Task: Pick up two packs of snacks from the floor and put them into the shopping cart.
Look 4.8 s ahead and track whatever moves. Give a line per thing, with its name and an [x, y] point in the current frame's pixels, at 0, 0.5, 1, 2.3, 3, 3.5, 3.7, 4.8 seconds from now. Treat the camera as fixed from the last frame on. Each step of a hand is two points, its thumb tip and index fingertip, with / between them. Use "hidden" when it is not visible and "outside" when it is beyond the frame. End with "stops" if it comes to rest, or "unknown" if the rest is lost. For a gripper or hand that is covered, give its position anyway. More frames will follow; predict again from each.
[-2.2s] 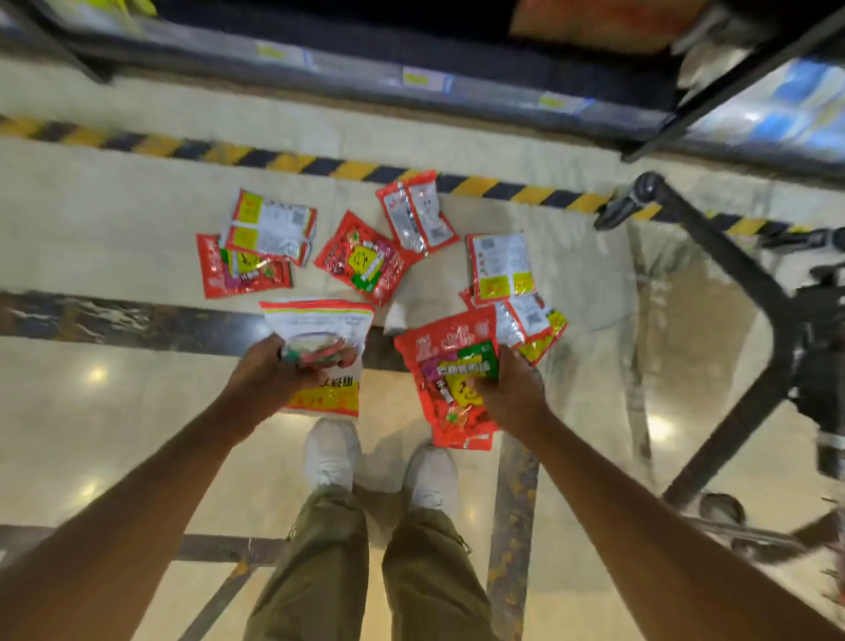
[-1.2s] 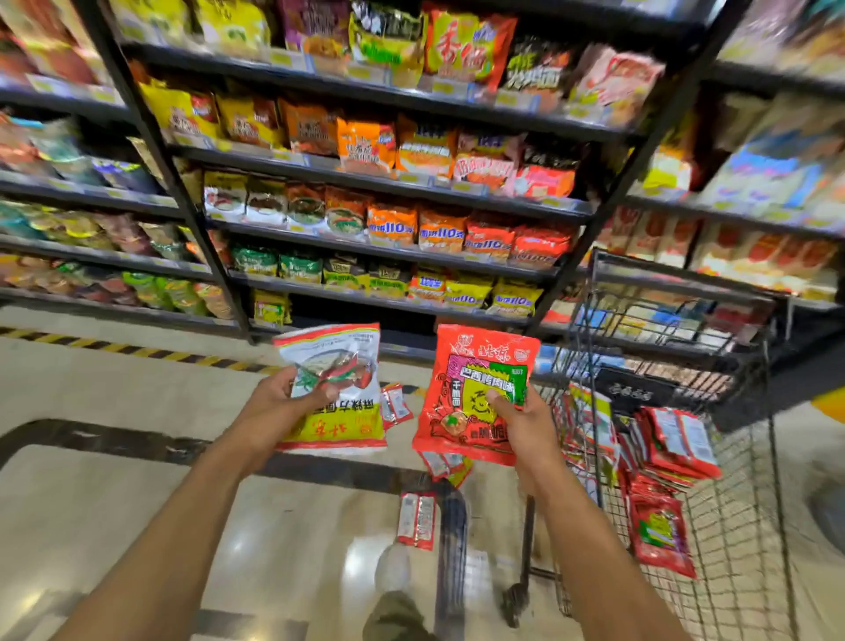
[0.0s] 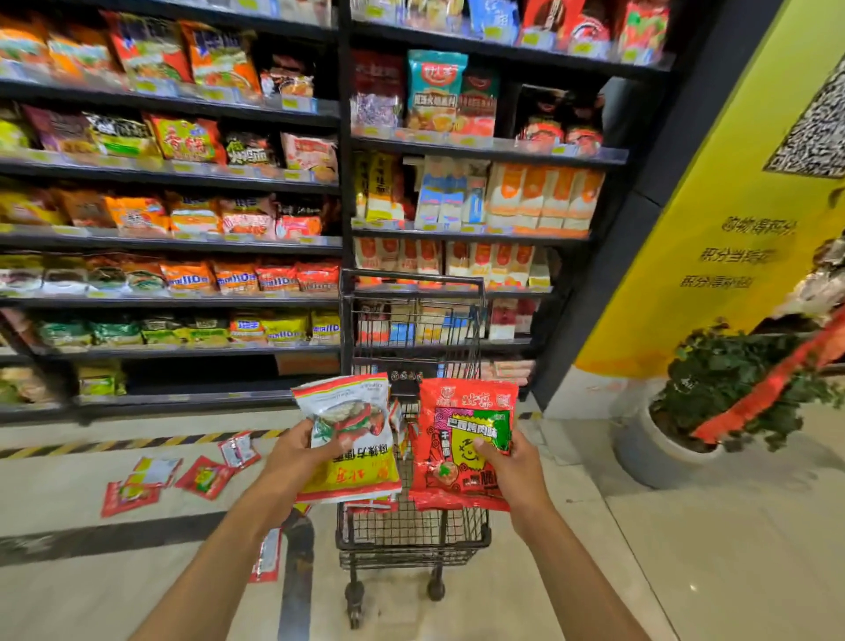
white and yellow noodle pack: [349, 437] [376, 415] [379, 435] [370, 457] stops
red cartoon snack pack: [463, 443] [457, 417] [439, 438] [425, 463] stops
left hand: [362, 438]/[348, 423] [382, 409]/[368, 410] [385, 434]/[378, 429] [376, 426]/[369, 408] [137, 484]/[108, 458] outside outside outside
right hand: [475, 438]/[479, 426] [464, 416]/[467, 409] [443, 437]/[447, 432] [418, 427]/[426, 414] [250, 438]/[272, 403] [134, 437]/[166, 396] [103, 406]/[144, 377] [35, 354]/[75, 343]

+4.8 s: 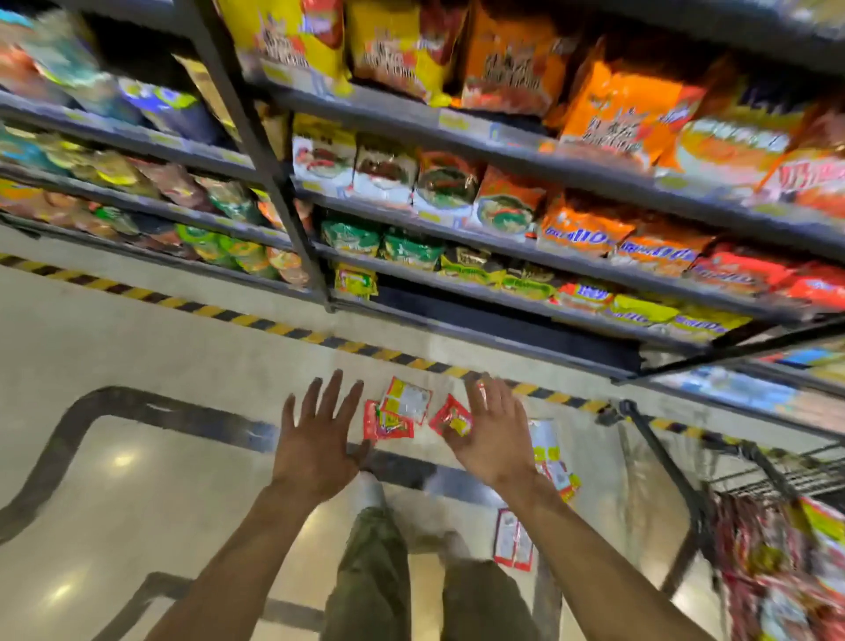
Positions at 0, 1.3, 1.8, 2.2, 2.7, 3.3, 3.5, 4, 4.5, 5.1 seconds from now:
red cartoon snack pack: [387, 422] [391, 417] [389, 424] [371, 403] [333, 386] outside outside hidden hidden hidden
white and yellow noodle pack: [407, 400] [406, 396] [429, 393] [429, 393] [462, 396] [737, 603] outside hidden hidden hidden
left hand: [373, 438]/[357, 389] [397, 425]/[388, 391] [391, 423]/[388, 410] [370, 406]/[370, 395] [333, 392]/[328, 372] outside/[430, 610] outside unknown
right hand: [439, 422]/[468, 382] [404, 403]/[413, 382] [424, 398]/[437, 389] [427, 399]/[430, 389] [475, 405]/[480, 395] outside/[754, 600] outside unknown

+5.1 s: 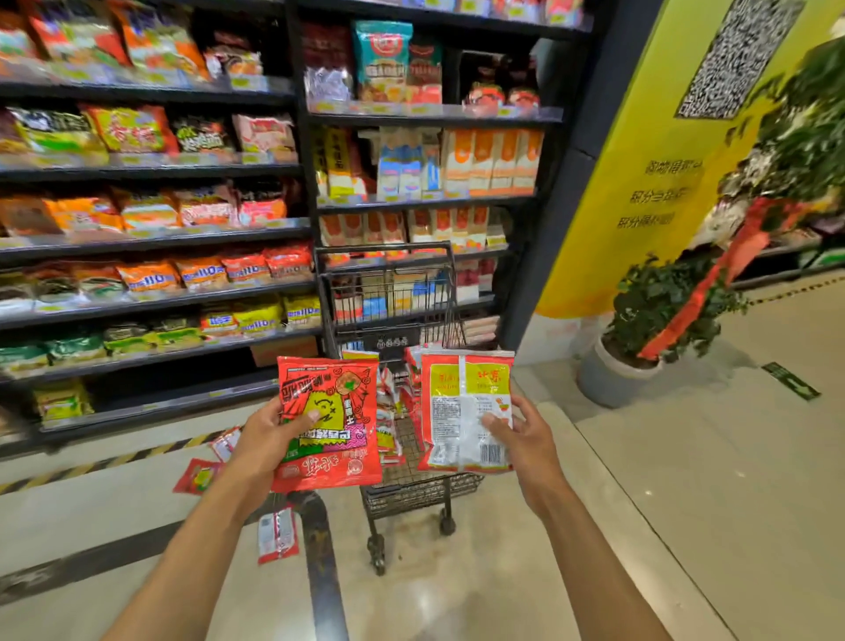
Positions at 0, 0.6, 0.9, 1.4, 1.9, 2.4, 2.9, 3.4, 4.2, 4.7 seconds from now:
red cartoon snack pack: [327, 423] [377, 367] [380, 370] [380, 409] [376, 420] stops
white and yellow noodle pack: [466, 410] [470, 361] [453, 365] [438, 400] [432, 419] stops
left hand: [321, 415]/[317, 401] [376, 357]/[371, 350] [378, 360]/[371, 353] [372, 399]/[368, 394] [370, 413]/[352, 400] [387, 396]/[369, 384] [337, 375]/[306, 365] [147, 481]/[89, 472] [76, 410]/[58, 398] [116, 372]/[124, 348]
right hand: [483, 419]/[491, 401] [481, 362]/[486, 352] [464, 362]/[465, 357] [443, 390]/[448, 387] [442, 410]/[445, 404] [423, 394]/[432, 383] [374, 371]/[380, 350] [255, 435]/[265, 384] [171, 392]/[205, 355] [182, 379]/[223, 369]

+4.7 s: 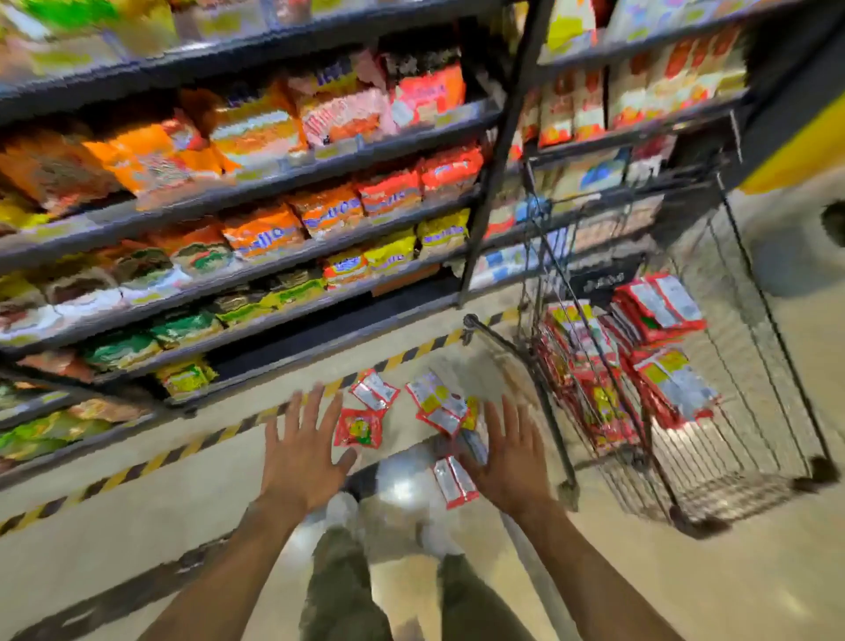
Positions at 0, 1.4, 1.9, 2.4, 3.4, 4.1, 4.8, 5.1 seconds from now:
red cartoon snack pack: [359, 428] [362, 428] [379, 449] [392, 406] outside outside outside [797, 447]
red and silver snack pack: [456, 481] [448, 470] [444, 478] [476, 446] outside outside outside outside
left hand: [355, 449]/[335, 399] [359, 437]/[362, 414] [379, 449]/[380, 438] [389, 410]/[388, 397] outside outside outside [789, 441]/[763, 424]
right hand: [457, 450]/[486, 410] [437, 473]/[463, 458] [438, 472]/[447, 470] [473, 440]/[478, 430] outside outside outside outside

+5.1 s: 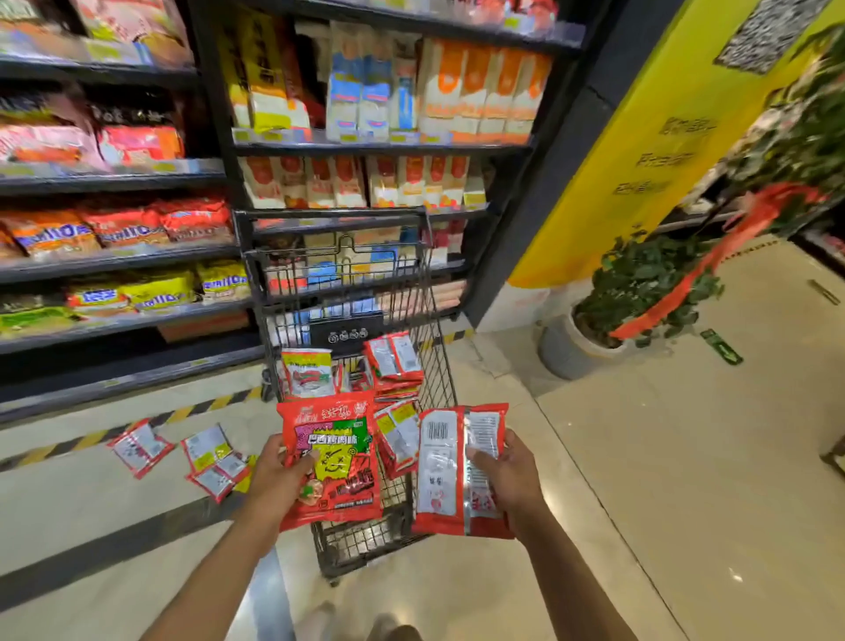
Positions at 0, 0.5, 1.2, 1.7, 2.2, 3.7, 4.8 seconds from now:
red cartoon snack pack: [331, 459] [344, 444] [331, 442] stops
red and silver snack pack: [462, 470] [427, 422] [399, 417] [392, 425] [398, 429] stops
left hand: [317, 451]/[307, 437] [334, 439]/[330, 428] [324, 421]/[308, 424] [350, 449]/[333, 431] [350, 429]/[328, 408] outside [125, 423]/[118, 408]
right hand: [468, 450]/[473, 435] [428, 412]/[431, 396] [394, 401]/[396, 393] [387, 434]/[401, 408] [392, 417]/[405, 392] [54, 451]/[107, 379] [157, 409]/[192, 393]

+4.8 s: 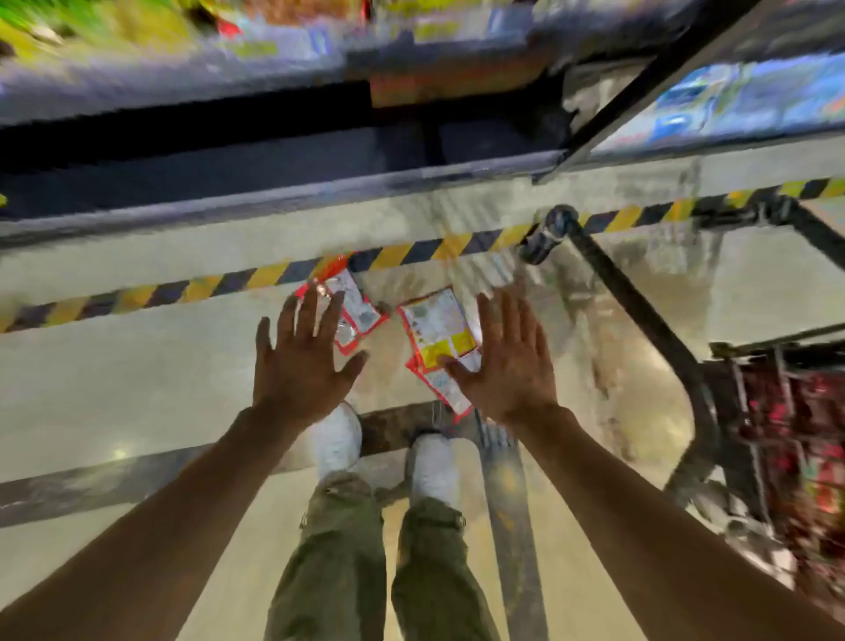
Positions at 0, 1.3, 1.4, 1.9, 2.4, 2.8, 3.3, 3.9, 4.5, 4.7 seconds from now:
red and silver snack pack: [345, 304] [331, 313] [328, 316] [34, 350] hidden hidden hidden hidden hidden hidden
white and yellow noodle pack: [438, 328] [440, 331] [443, 336] [522, 399] hidden hidden hidden hidden hidden hidden
left hand: [362, 353]/[335, 298] [338, 315]/[320, 306] [332, 322]/[317, 308] outside unknown
right hand: [437, 351]/[486, 295] [433, 332]/[445, 322] [433, 338]/[446, 328] [498, 400]/[533, 350] unknown

